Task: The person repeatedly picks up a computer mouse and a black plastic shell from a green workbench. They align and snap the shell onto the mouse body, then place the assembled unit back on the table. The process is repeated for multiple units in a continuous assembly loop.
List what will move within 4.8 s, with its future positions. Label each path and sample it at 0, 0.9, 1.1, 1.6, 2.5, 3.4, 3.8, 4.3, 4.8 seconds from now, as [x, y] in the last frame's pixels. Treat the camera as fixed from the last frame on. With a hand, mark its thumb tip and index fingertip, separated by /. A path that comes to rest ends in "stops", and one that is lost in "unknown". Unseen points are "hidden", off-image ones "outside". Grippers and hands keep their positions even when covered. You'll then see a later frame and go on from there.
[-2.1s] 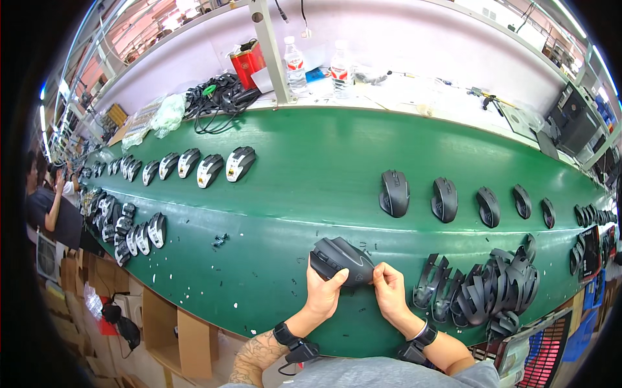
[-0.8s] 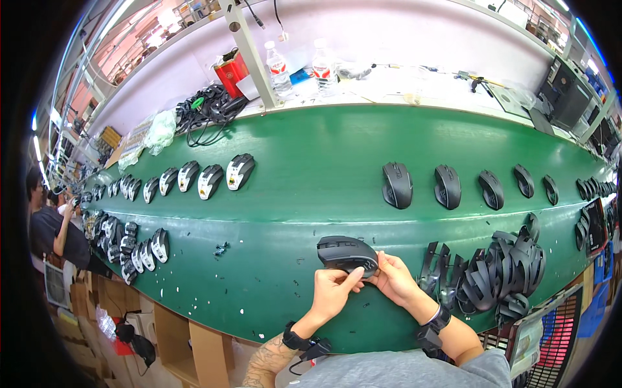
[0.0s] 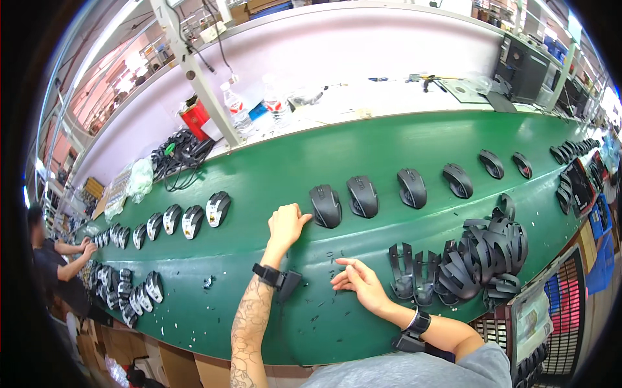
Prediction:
black and silver mouse body: [218, 209] [218, 209] [218, 209] [218, 209] [235, 201] [290, 256] [321, 269] [315, 274] [313, 271]
black plastic mouse shell: [401, 273] [378, 255] [333, 258] [339, 281] [345, 260] [333, 261] [318, 265] [312, 268] [312, 265]
left hand: [310, 216]/[301, 217] [367, 245]/[364, 240] [325, 243]/[323, 240] [333, 267]/[331, 262] [247, 200]/[229, 194] [278, 255]/[284, 246] [307, 268]/[310, 256] [328, 277]/[302, 260] [319, 276]/[302, 260]
right hand: [348, 267]/[337, 263] [343, 305]/[345, 300] [357, 282]/[377, 264] [347, 293]/[337, 256] [348, 275]/[349, 254] [342, 284]/[350, 253] [335, 292]/[340, 261] [335, 289]/[336, 259] [347, 270]/[350, 280]

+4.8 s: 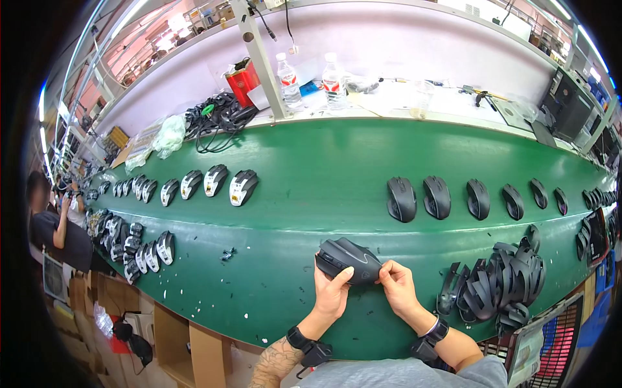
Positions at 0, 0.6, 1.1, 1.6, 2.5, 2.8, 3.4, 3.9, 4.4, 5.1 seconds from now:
black and silver mouse body: [348, 264] [354, 265] [355, 271] [363, 261] [371, 204] stops
black and silver mouse body: [243, 187] [243, 187] [243, 187] [243, 187] [243, 187] [243, 187] [243, 187] [243, 187] [243, 187] [270, 183]
black plastic mouse shell: [351, 258] [357, 260] [358, 267] [366, 256] [371, 203] stops
black plastic mouse shell: [450, 288] [450, 288] [450, 288] [450, 288] [450, 288] [432, 282] [382, 264] [383, 266] [378, 273] [384, 255]
left hand: [352, 270]/[337, 250] [334, 259]/[343, 254] [320, 252]/[334, 267] [345, 263]/[362, 282] [433, 267]/[437, 256] [452, 273]/[448, 270] [375, 241]/[373, 236] [377, 249]/[383, 249] [375, 260]/[375, 264] [287, 192]/[263, 182]
right hand: [380, 268]/[380, 279] [363, 284]/[372, 252] [365, 294]/[369, 255] [378, 272]/[368, 267] [371, 304]/[374, 303] [385, 302]/[386, 299] [407, 267]/[398, 239] [385, 280]/[398, 244] [378, 287]/[390, 250] [383, 270]/[387, 253]

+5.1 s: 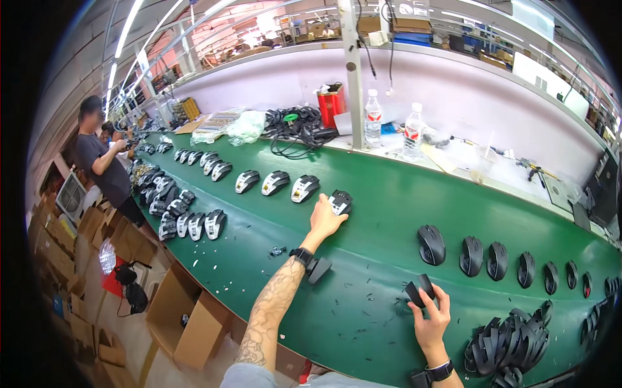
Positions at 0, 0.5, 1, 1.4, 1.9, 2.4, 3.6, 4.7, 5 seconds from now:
black and silver mouse body: [339, 203] [375, 280] [390, 290] [384, 288] [387, 291] [396, 290] [421, 253] stops
black plastic mouse shell: [420, 290] [400, 292] [392, 287] [387, 284] [390, 288] [398, 285] [422, 251] stops
left hand: [347, 216]/[327, 200] [377, 280]/[374, 270] [398, 306]/[387, 282] [385, 296]/[375, 277] [362, 279]/[376, 281] [376, 287]/[387, 299] [463, 329]/[472, 321] [409, 312]/[428, 287] [408, 297]/[410, 300]
right hand: [411, 306]/[421, 290] [387, 320]/[413, 292] [388, 317]/[406, 290] [407, 303]/[401, 309] [411, 302]/[408, 311] [418, 298]/[407, 298] [388, 340]/[391, 338] [421, 316]/[431, 287] [415, 315]/[430, 291]

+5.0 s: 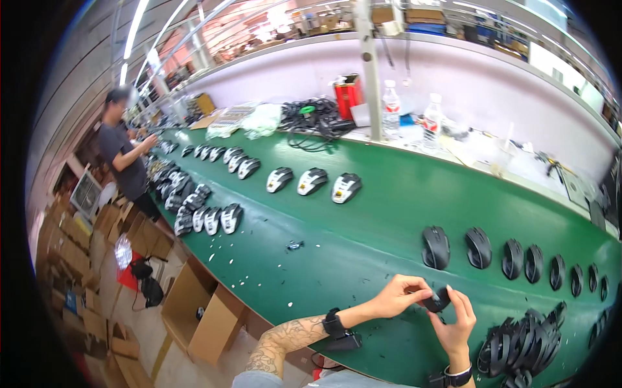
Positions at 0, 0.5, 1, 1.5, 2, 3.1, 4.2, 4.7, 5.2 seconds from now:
black and silver mouse body: [346, 187] [349, 184] [378, 241] [406, 285] [409, 290] [406, 287] [421, 285] [437, 239] [460, 244]
black plastic mouse shell: [436, 300] [446, 293] [446, 290] [413, 289] [412, 285] [410, 283] [424, 280] [438, 236] [461, 243]
left hand: [428, 293]/[430, 296] [364, 189]/[341, 173] [370, 230]/[384, 230] [394, 277]/[400, 272] [416, 302]/[403, 279] [374, 272]/[394, 274] [415, 303]/[419, 314] [425, 244]/[419, 256] [484, 331]/[495, 322]
right hand: [433, 312]/[450, 287] [442, 306]/[454, 287] [435, 309]/[451, 287] [405, 317]/[429, 290] [408, 315]/[426, 287] [424, 304]/[422, 310] [427, 302]/[428, 289] [428, 299]/[439, 282] [405, 339]/[408, 336]

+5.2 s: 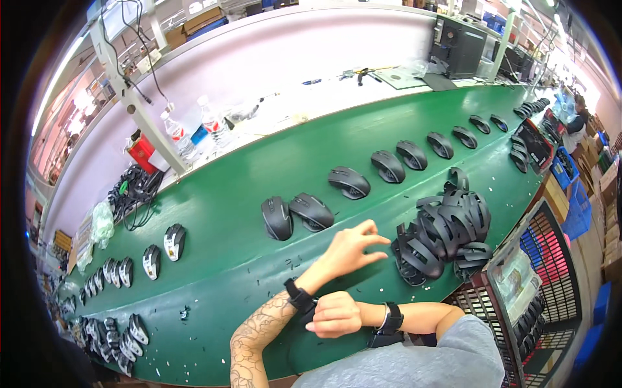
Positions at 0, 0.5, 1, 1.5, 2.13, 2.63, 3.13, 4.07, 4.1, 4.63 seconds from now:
black and silver mouse body: [174, 242] [174, 242] [174, 242] [174, 242] [174, 242] [191, 227] [247, 277] [277, 287] [277, 288] [270, 288]
black plastic mouse shell: hidden [426, 257] [426, 251] [299, 260] [296, 271] [297, 261] [284, 277] [273, 283] [273, 284] [268, 283]
left hand: [385, 257]/[388, 242] [405, 263]/[411, 249] [399, 256]/[408, 247] [286, 273]/[289, 261] [278, 257]/[286, 258] [200, 228]/[179, 230] [236, 270]/[243, 264] [298, 288]/[275, 279] [299, 289]/[274, 279] [277, 290]/[262, 277]
right hand: [312, 325]/[307, 323] [311, 325]/[304, 320] [313, 324]/[307, 322] [311, 278]/[302, 244] [309, 285]/[301, 253] [312, 273]/[301, 258] [305, 293]/[296, 261] [301, 303]/[289, 275] [301, 303]/[289, 276] [304, 283]/[311, 289]

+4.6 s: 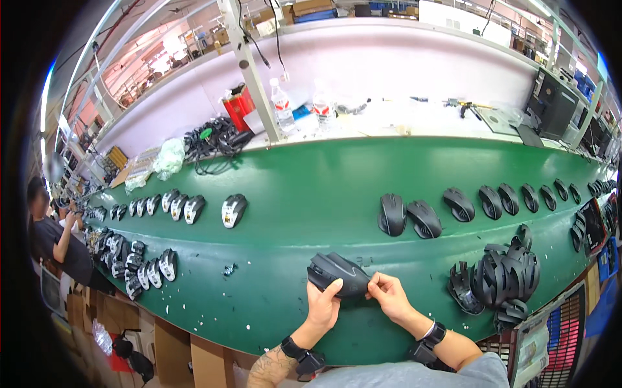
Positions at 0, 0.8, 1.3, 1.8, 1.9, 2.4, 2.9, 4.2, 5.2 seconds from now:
black and silver mouse body: [338, 276] [344, 277] [351, 275] [353, 271] [355, 267] [356, 225] [382, 217] stops
black plastic mouse shell: [341, 271] [347, 272] [352, 271] [354, 265] [357, 261] [358, 221] [381, 216] stops
black plastic mouse shell: [463, 287] [463, 287] [463, 287] [463, 287] [463, 287] [463, 287] [463, 287] [355, 275] [378, 263]
left hand: [341, 280]/[330, 263] [315, 270]/[330, 266] [313, 265]/[334, 269] [358, 281]/[364, 292] [356, 279]/[362, 290] [348, 229]/[347, 240] [431, 263]/[436, 250] [357, 260]/[362, 265] [344, 221]/[345, 215]
right hand: [367, 282]/[369, 290] [373, 276]/[372, 286] [365, 290]/[369, 260] [370, 281]/[370, 265] [369, 280]/[371, 263] [377, 270]/[383, 250] [360, 311]/[365, 309] [365, 293]/[373, 263] [382, 282]/[386, 257]

